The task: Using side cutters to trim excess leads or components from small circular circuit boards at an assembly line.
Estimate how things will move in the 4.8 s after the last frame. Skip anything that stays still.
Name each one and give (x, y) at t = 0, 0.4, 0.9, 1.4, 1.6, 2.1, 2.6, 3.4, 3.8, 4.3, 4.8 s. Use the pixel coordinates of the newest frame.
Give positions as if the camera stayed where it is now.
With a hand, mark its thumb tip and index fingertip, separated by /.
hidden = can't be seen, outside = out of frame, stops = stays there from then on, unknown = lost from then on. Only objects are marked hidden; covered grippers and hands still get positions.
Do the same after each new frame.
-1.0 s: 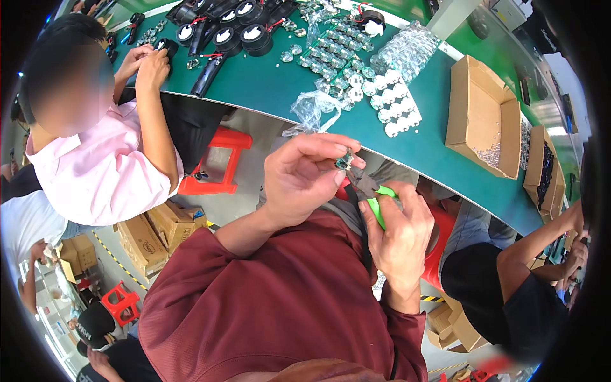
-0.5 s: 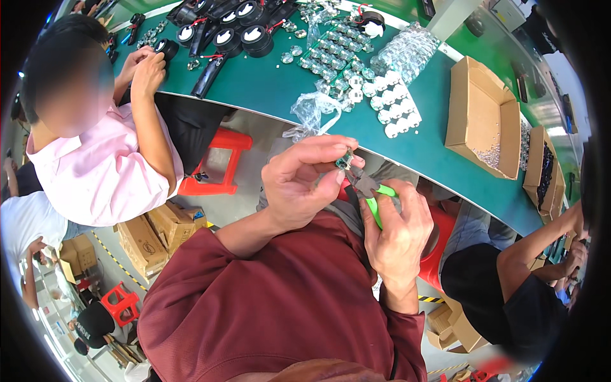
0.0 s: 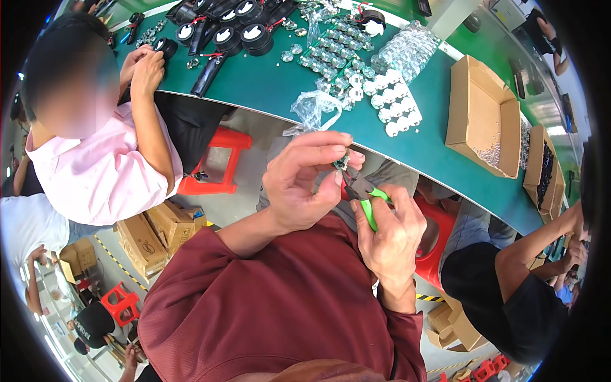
green-handled side cutters: (365, 196) (363, 197) (364, 197) (364, 199) (362, 198) (359, 199) (356, 197) (357, 197) (356, 198) stops
small round green circuit board: (342, 161) (342, 164) (344, 167) (346, 169) (341, 169) (339, 171) (331, 157) (332, 164) (330, 166) (323, 168) (321, 172)
left hand: (337, 173)/(342, 150) (339, 171)/(347, 157) (337, 170)/(349, 156) (339, 169)/(353, 153) (338, 167)/(350, 153) (335, 170)/(345, 158) (330, 170)/(332, 146) (327, 171)/(332, 153) (321, 172)/(329, 153) (317, 172)/(321, 155) (314, 177)/(321, 160)
right hand: (357, 209)/(368, 201) (352, 209)/(365, 203) (354, 210)/(367, 204) (353, 210)/(367, 206) (350, 210)/(364, 206) (347, 210)/(361, 206) (345, 209)/(358, 206) (349, 207)/(362, 204) (345, 210)/(359, 204) (346, 211)/(355, 205) (346, 212)/(354, 206)

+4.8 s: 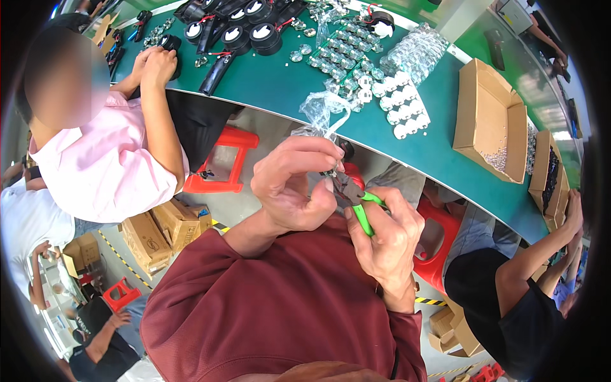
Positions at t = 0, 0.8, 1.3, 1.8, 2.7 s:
green-handled side cutters: (358, 201) (358, 202) (358, 202) (363, 204) (374, 202)
small round green circuit board: (328, 173) (328, 177) (327, 177) (327, 170) (359, 164)
left hand: (322, 177)/(329, 161) (324, 183)/(329, 167) (323, 184)/(327, 168) (325, 182)/(326, 161) (340, 191)/(330, 136)
right hand: (353, 214)/(361, 208) (354, 216)/(361, 210) (354, 214)/(364, 212) (359, 217)/(368, 209) (350, 227)/(349, 222)

